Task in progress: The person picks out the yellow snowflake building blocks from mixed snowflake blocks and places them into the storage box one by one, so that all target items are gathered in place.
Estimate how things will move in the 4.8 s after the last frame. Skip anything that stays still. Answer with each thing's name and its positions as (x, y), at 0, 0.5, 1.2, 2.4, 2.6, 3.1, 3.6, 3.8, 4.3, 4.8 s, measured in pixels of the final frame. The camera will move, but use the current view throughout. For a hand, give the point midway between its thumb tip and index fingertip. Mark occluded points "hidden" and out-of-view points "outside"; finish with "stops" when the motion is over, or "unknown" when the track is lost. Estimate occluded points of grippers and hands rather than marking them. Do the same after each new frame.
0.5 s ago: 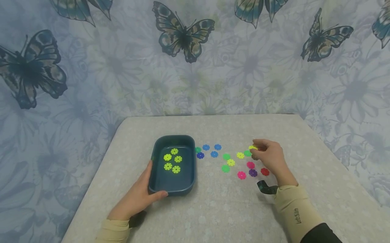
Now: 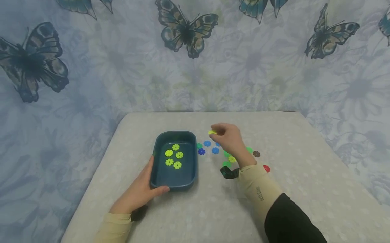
yellow snowflake block: (212, 132) (164, 139) (166, 152) (169, 153) stops
right hand: (205, 131) (160, 137) (160, 150) (193, 132) (217, 144) (228, 158) (226, 157) (226, 157) (227, 158) (227, 164)

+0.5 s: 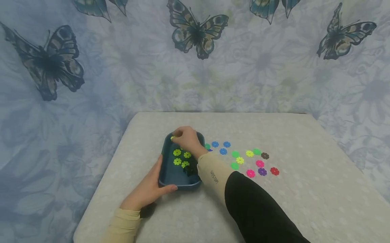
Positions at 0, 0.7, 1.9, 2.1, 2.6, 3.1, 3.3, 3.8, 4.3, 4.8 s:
yellow snowflake block: (172, 138) (174, 152) (178, 152) stops
right hand: (169, 136) (169, 150) (202, 132) (225, 145) (236, 159) (234, 158) (234, 158) (235, 159) (235, 165) (236, 165)

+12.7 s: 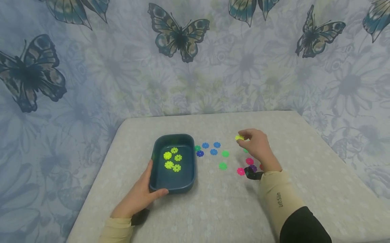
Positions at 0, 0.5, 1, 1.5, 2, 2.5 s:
yellow snowflake block: (239, 138) (213, 131) (158, 156) (164, 163) (164, 163) (167, 163)
right hand: (233, 138) (206, 131) (155, 154) (159, 161) (159, 161) unknown

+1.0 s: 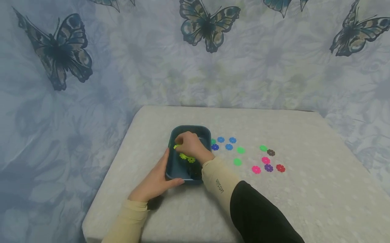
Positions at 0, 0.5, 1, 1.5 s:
yellow snowflake block: (177, 146) (181, 155) stops
right hand: (173, 144) (175, 152) (176, 152) unknown

